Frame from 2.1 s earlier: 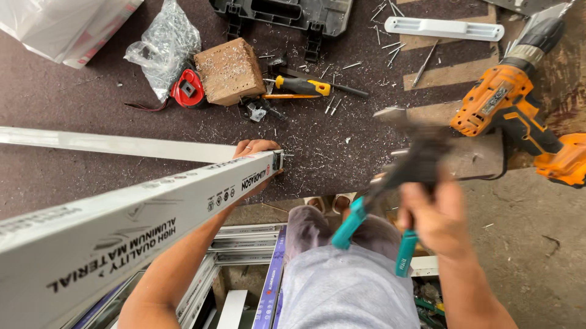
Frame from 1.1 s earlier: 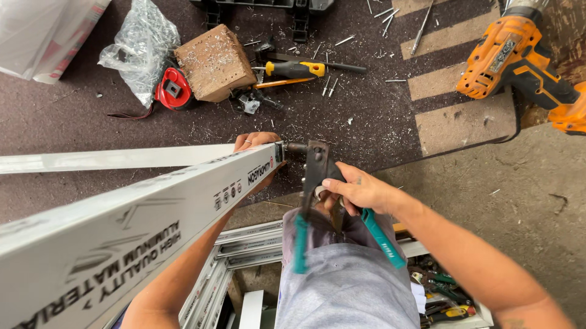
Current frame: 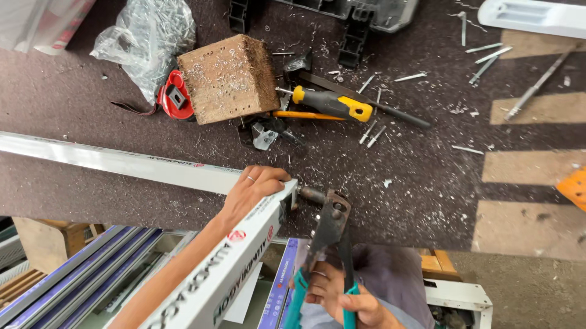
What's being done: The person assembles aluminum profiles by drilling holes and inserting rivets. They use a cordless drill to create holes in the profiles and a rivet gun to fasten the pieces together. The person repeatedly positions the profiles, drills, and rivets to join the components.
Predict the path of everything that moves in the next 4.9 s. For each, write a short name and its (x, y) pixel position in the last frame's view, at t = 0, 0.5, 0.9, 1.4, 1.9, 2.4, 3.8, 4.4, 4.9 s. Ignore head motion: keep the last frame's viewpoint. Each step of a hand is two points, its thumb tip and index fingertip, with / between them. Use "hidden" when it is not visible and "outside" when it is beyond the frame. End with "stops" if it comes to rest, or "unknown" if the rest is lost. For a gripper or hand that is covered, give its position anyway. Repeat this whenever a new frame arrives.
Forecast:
rivet gun with teal handles: (328, 258) (344, 253) (340, 255) (339, 249) (340, 256) (341, 253) (333, 253) (413, 265) (566, 296)
white aluminum profile frame: (233, 251) (257, 235) (257, 233) (257, 233) (263, 233) (264, 233) (246, 244) (170, 271) (146, 230)
left hand: (286, 203)/(283, 190) (285, 206)/(282, 191) (284, 204)/(281, 190) (283, 205)/(280, 192) (283, 204)/(282, 191) (284, 205)/(282, 194) (280, 204)/(279, 192) (283, 203)/(274, 187) (272, 199)/(268, 180)
right hand: (351, 303)/(303, 265) (346, 282)/(321, 266) (349, 285)/(331, 272) (352, 276)/(318, 260) (346, 283)/(329, 266) (353, 275)/(322, 260) (354, 293)/(305, 274) (395, 324)/(394, 303) outside

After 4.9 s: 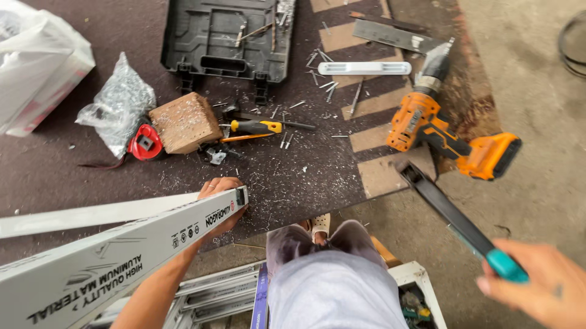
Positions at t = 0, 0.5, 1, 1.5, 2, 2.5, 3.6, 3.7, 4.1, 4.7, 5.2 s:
rivet gun with teal handles: (458, 222) (348, 77) stops
orange cordless drill: (428, 123) (428, 123) (428, 123) (428, 111) (370, 191) (341, 205) stops
white aluminum profile frame: (137, 251) (134, 245) (141, 281) (93, 257) (92, 256) (105, 262) (111, 263) stops
left hand: (245, 206)/(240, 188) (242, 203)/(235, 186) (247, 205)/(237, 190) (235, 201)/(230, 181) (237, 204)/(217, 172) (230, 208)/(229, 183) (230, 213)/(231, 185) stops
right hand: (485, 287)/(492, 268) (325, 104)/(339, 90) (385, 129)/(387, 102) (429, 145)/(444, 103) (362, 218)/(354, 186) (337, 226)/(323, 221) (332, 224)/(325, 221) stops

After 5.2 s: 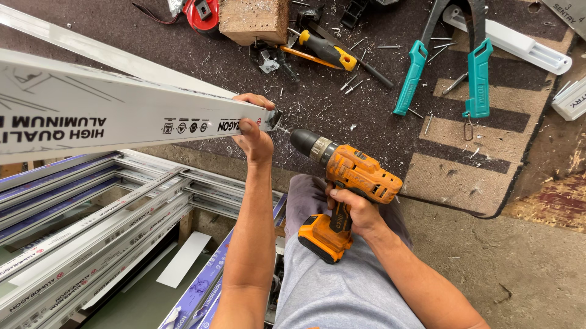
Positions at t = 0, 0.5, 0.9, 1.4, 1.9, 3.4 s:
orange cordless drill: (353, 180) (352, 181) (350, 183) (351, 179) (351, 181) (345, 190)
white aluminum profile frame: (119, 110) (114, 101) (115, 94) (115, 99) (116, 94) (123, 78)

